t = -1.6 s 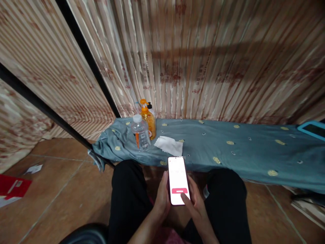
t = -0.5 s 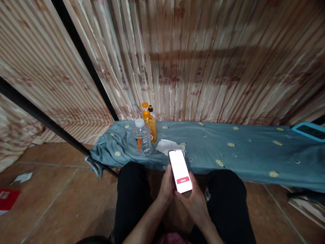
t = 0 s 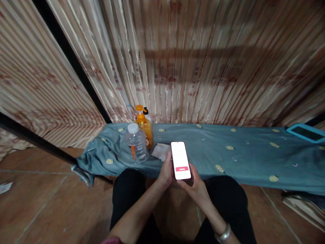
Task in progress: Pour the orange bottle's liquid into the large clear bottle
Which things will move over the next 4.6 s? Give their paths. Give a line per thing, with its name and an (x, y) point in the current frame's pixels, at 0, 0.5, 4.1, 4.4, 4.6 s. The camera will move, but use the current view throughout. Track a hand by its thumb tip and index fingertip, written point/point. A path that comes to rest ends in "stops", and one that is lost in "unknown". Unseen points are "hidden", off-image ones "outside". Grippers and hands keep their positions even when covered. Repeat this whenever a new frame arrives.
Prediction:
black smartphone: (180, 161) (176, 150) hidden (264, 146) (264, 146)
white paper tissue: (164, 152) (164, 152) (172, 149) (171, 151) (171, 152)
right hand: (179, 178)/(187, 162) (176, 162)/(181, 151) unknown

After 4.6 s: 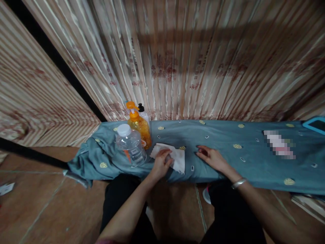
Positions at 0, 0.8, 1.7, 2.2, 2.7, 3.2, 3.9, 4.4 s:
large clear plastic bottle: (131, 146) (131, 146) (134, 145) (142, 146) stops
white bottle cap: (124, 129) (124, 129) (129, 129) (140, 130) (135, 132) (136, 133) (134, 130) (134, 134)
left hand: (174, 160)/(173, 153) (172, 171)/(169, 156) (144, 153)/(132, 146) (150, 155)/(139, 147) stops
right hand: (197, 153)/(197, 148) (186, 154)/(187, 147) (181, 157)/(183, 148) (175, 154)/(177, 142) (126, 138)/(131, 128) (127, 137)/(130, 132) (121, 135)/(137, 131) (131, 142)/(134, 131)

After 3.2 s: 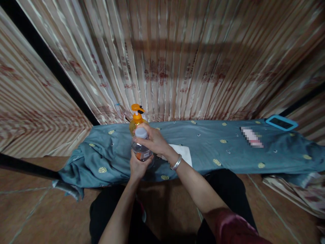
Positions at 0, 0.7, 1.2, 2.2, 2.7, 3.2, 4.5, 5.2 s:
white bottle cap: (141, 133) (139, 131) (139, 134) (140, 128) (155, 135) (163, 138) hidden (160, 141)
orange translucent bottle: (136, 125) (136, 125) (136, 125) (136, 125) (136, 125) (136, 125) (154, 128) (172, 145)
orange pump dispenser with tube: (136, 113) (136, 113) (136, 113) (136, 113) (136, 113) (136, 113) (158, 106) (179, 121)
left hand: (152, 155)/(139, 147) (151, 154)/(139, 148) (152, 155)/(140, 147) (153, 156)/(141, 146) (152, 156)/(140, 147) (152, 158)/(140, 147) (152, 158)/(141, 149) (143, 164)/(122, 151)
right hand: (133, 138)/(134, 133) (128, 135)/(141, 132) (138, 142)/(139, 132) (141, 135)/(136, 131) (165, 142)/(165, 141) (159, 137)/(160, 134) (153, 114)/(153, 111) (174, 127)/(174, 125)

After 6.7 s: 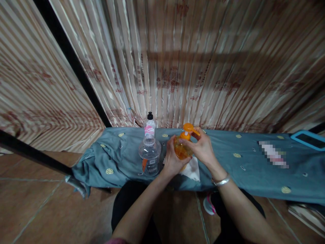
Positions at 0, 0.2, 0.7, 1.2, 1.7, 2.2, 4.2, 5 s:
orange pump dispenser with tube: (187, 132) (187, 132) (187, 132) (187, 132) (187, 131) (187, 131) (224, 89) (246, 90)
right hand: (180, 140)/(184, 131) (181, 140)/(181, 133) (181, 141)/(183, 131) (179, 140)/(185, 131) (179, 140)/(185, 132) (180, 140)/(186, 132) (204, 111)/(212, 96) (223, 104)/(227, 99)

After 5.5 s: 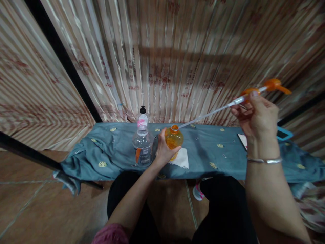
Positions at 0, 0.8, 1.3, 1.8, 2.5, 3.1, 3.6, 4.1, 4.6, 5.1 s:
large clear plastic bottle: (143, 146) (143, 146) (143, 146) (143, 146) (143, 146) (142, 145) (142, 145) (144, 146) (144, 151) (191, 187)
orange pump dispenser with tube: (261, 90) (205, 148) stops
left hand: (179, 147)/(166, 128) (178, 147)/(166, 128) (178, 147)/(164, 127) (178, 148)/(163, 127) (170, 176)/(159, 156) (152, 152)/(134, 140) (151, 152)/(137, 144) (151, 154)/(138, 145) (151, 159)/(140, 149) (209, 220)/(191, 181)
right hand: (247, 92)/(244, 99) (201, 149)/(201, 151) unknown

